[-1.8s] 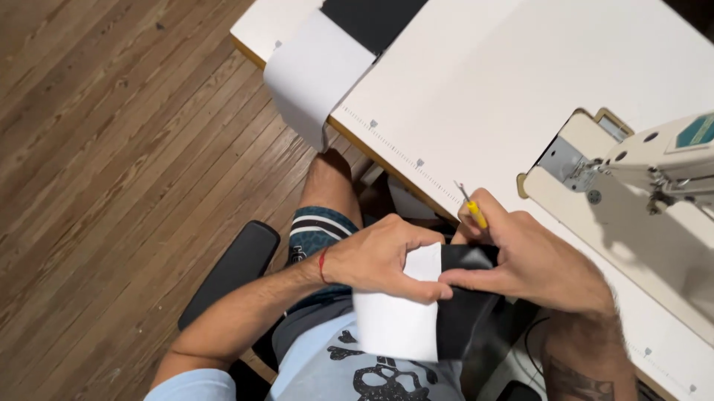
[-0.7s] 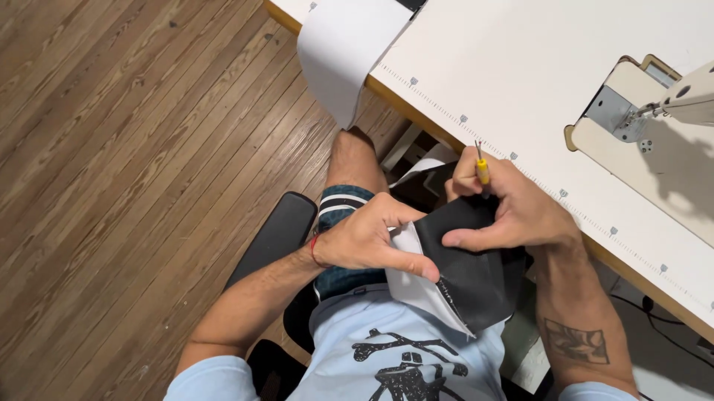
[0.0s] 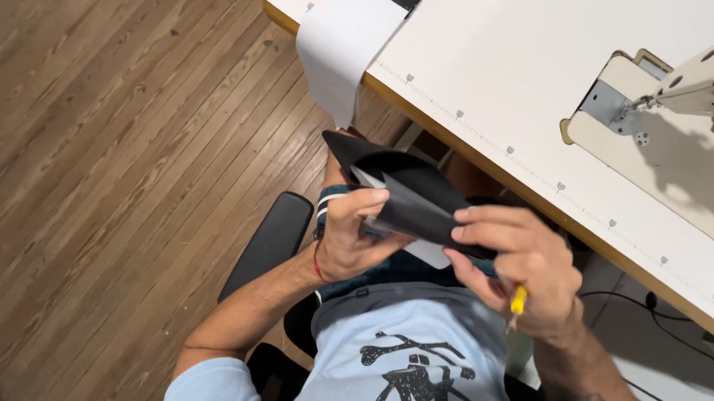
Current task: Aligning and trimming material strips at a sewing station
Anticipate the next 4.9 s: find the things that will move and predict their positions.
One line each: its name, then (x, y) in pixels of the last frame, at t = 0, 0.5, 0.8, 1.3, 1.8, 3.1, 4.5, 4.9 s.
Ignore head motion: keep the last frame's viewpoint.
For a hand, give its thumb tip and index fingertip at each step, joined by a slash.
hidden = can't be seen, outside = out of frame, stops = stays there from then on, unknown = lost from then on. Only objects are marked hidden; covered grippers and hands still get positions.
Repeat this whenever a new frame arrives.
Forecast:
black and white fabric strip: (413, 198) (410, 201) (418, 201) (422, 196) (423, 191) (420, 183) (426, 187) (427, 186)
yellow seam ripper: (519, 301) (497, 255) (524, 292) (479, 258) (468, 256) (459, 246) stops
left hand: (416, 235)/(382, 197) (425, 245)/(425, 219) (411, 235)/(431, 237) (402, 230)/(419, 232) (402, 229)/(418, 229) (404, 210)/(420, 223) (399, 217)/(411, 220) (402, 217)/(407, 221)
right hand: (451, 253)/(492, 276) (429, 266)/(482, 262) (437, 287)/(510, 286) (478, 265)/(481, 253) (470, 263)/(470, 245) (466, 253)/(466, 244) (465, 260)/(462, 243) (465, 258)/(460, 240)

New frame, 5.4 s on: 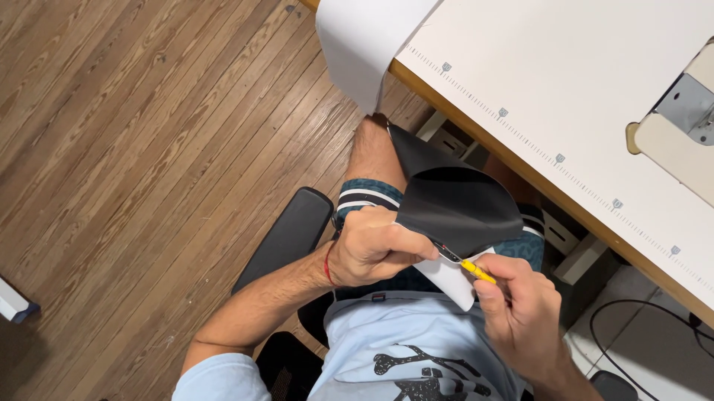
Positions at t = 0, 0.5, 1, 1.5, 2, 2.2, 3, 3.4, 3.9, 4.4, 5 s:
black and white fabric strip: (457, 212) (453, 213) (467, 195) (481, 214) (469, 214) (458, 210) (454, 227) (450, 225) (441, 219) (437, 224) (433, 218)
yellow seam ripper: (477, 272) (578, 260) (560, 184) (593, 231) (556, 197) (531, 188) (498, 277) (492, 269) (478, 258) (477, 256) (469, 250)
left hand: (427, 247)/(432, 251) (426, 257)/(442, 252) (443, 244)/(438, 209) (460, 230)/(457, 215) (450, 237)/(447, 227) (455, 234)/(451, 222) (450, 248)/(404, 237) (446, 249)/(393, 233) (446, 246)/(434, 240) (443, 244)/(439, 233) (443, 237)/(427, 227)
right hand: (483, 285)/(479, 267) (578, 282)/(546, 286) (479, 235)/(538, 209) (476, 220)/(555, 237) (469, 218)/(527, 214) (469, 215)/(509, 204) (492, 276)/(513, 290) (485, 269)/(506, 284) (469, 261)/(484, 270) (473, 258)/(477, 268) (468, 258)/(474, 269)

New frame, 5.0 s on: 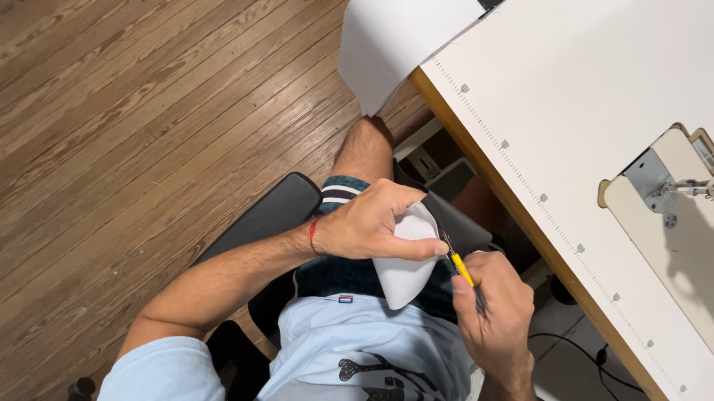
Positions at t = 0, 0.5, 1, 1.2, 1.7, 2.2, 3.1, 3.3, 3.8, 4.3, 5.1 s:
black and white fabric strip: (433, 232) (426, 234) (428, 234) (425, 248) (428, 252) (428, 258) (424, 263) (425, 267) (426, 241) (426, 261) (417, 262)
left hand: (443, 252)/(426, 239) (437, 250)/(426, 240) (436, 260)/(405, 235) (440, 241)/(400, 230) (436, 240)/(400, 231) (437, 243)/(403, 234) (443, 251)/(414, 244) (442, 256)/(414, 246) (439, 260)/(397, 236) (441, 245)/(415, 242) (430, 250)/(406, 239)
right hand: (461, 277)/(460, 288) (459, 270)/(453, 281) (458, 278)/(449, 286) (457, 274)/(452, 280) (458, 274)/(452, 287) (462, 274)/(455, 293) (467, 286)/(447, 296) (467, 285)/(447, 292) (455, 284)/(440, 286) (466, 282)/(448, 289) (461, 280)/(440, 290)

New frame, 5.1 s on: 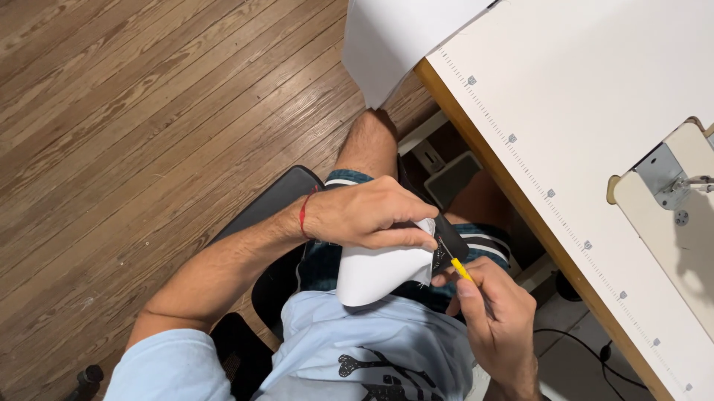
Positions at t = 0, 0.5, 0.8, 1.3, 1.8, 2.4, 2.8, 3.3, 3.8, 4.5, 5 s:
black and white fabric strip: (419, 258) (423, 256) (423, 260) (418, 260) (423, 258) (424, 259) (420, 264) (424, 261) (427, 265) (429, 269) (425, 286)
yellow seam ripper: (461, 271) (462, 272) (460, 268) (457, 264) (463, 263) (459, 269) (462, 269) (464, 280) (466, 287) (497, 284) (489, 238)
left hand: (433, 247)/(408, 235) (441, 241)/(415, 236) (441, 246)/(423, 242) (435, 250)/(421, 244) (438, 237)/(412, 238) (441, 241)/(413, 237) (437, 241)/(411, 239) (440, 239)/(405, 236) (439, 244)/(408, 240) (441, 249)/(408, 242) (447, 268)/(427, 268)
right hand: (464, 277)/(442, 286) (461, 283)/(444, 282) (461, 278)/(442, 284) (459, 275)/(441, 283) (468, 274)/(449, 284) (458, 279)/(443, 293) (462, 278)/(445, 292) (464, 287)/(447, 304) (464, 298)/(456, 314) (496, 288)/(469, 295) (452, 254)/(475, 262)

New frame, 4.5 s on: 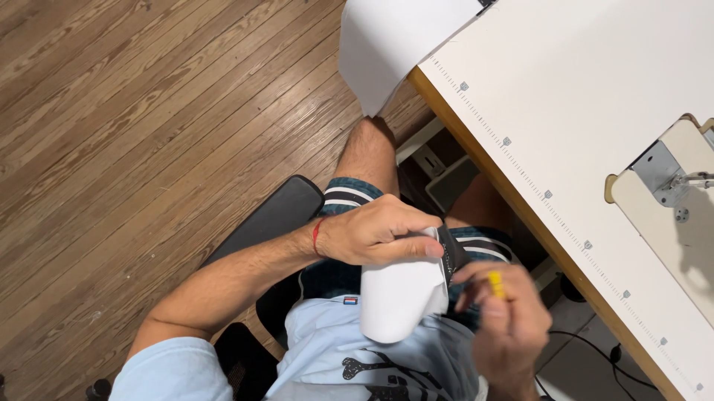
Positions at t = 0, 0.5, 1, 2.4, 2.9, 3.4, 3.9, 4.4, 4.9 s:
black and white fabric strip: (426, 273) (423, 290) (430, 302) (448, 289) (448, 283) (448, 283) (451, 282) (445, 283) (456, 300)
yellow seam ripper: (495, 285) (486, 240) (538, 267) (514, 212) (483, 300) (477, 298) (475, 295) (470, 287) (514, 280)
left hand: (437, 252)/(405, 246) (444, 271)/(425, 271) (446, 280)/(427, 280) (457, 258)/(454, 251) (452, 256)/(448, 252) (453, 261)/(450, 254) (455, 259)/(449, 253) (457, 261)/(455, 256) (462, 285)/(470, 276)
right hand: (495, 289)/(468, 298) (449, 257)/(473, 265) (473, 279)/(515, 282) (490, 245)/(490, 233) (484, 301)/(507, 324) (479, 301)/(493, 320) (479, 302)/(487, 317) (486, 293)/(476, 323) (532, 291)/(501, 321)

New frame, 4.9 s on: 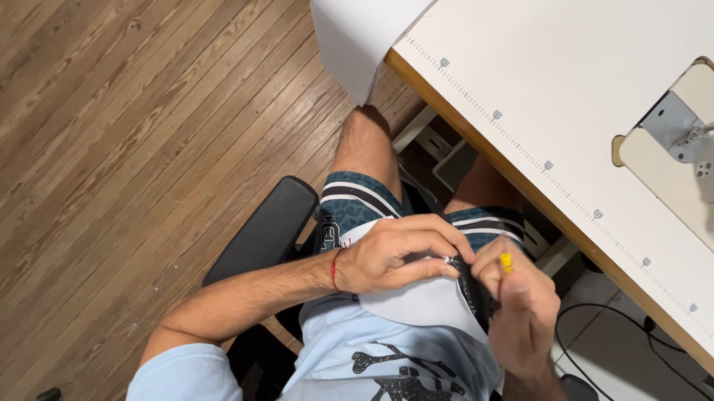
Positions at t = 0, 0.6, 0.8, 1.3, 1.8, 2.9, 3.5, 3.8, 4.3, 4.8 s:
black and white fabric strip: (448, 290) (424, 300) (424, 290) (435, 280) (429, 270) (417, 241) (502, 277) (515, 256) (527, 279) (585, 318)
yellow seam ripper: (505, 264) (503, 211) (528, 218) (534, 210) (514, 192) (680, 217) (621, 251) (610, 370) outside outside
left hand: (454, 273)/(462, 264) (442, 282)/(438, 261) (440, 267)/(434, 257) (438, 252)/(437, 251) (441, 233)/(444, 233) (221, 151)/(222, 151) (504, 338)/(561, 257) (537, 310)/(523, 307) (523, 337)/(527, 333) (449, 308)/(469, 267)
right hand: (522, 276)/(497, 308) (441, 268)/(487, 240) (455, 261)/(508, 249) (452, 244)/(509, 240) (459, 252)/(492, 226) (599, 292)/(668, 261) (542, 310)/(608, 291) (567, 318)/(586, 336) (617, 328)/outside outside

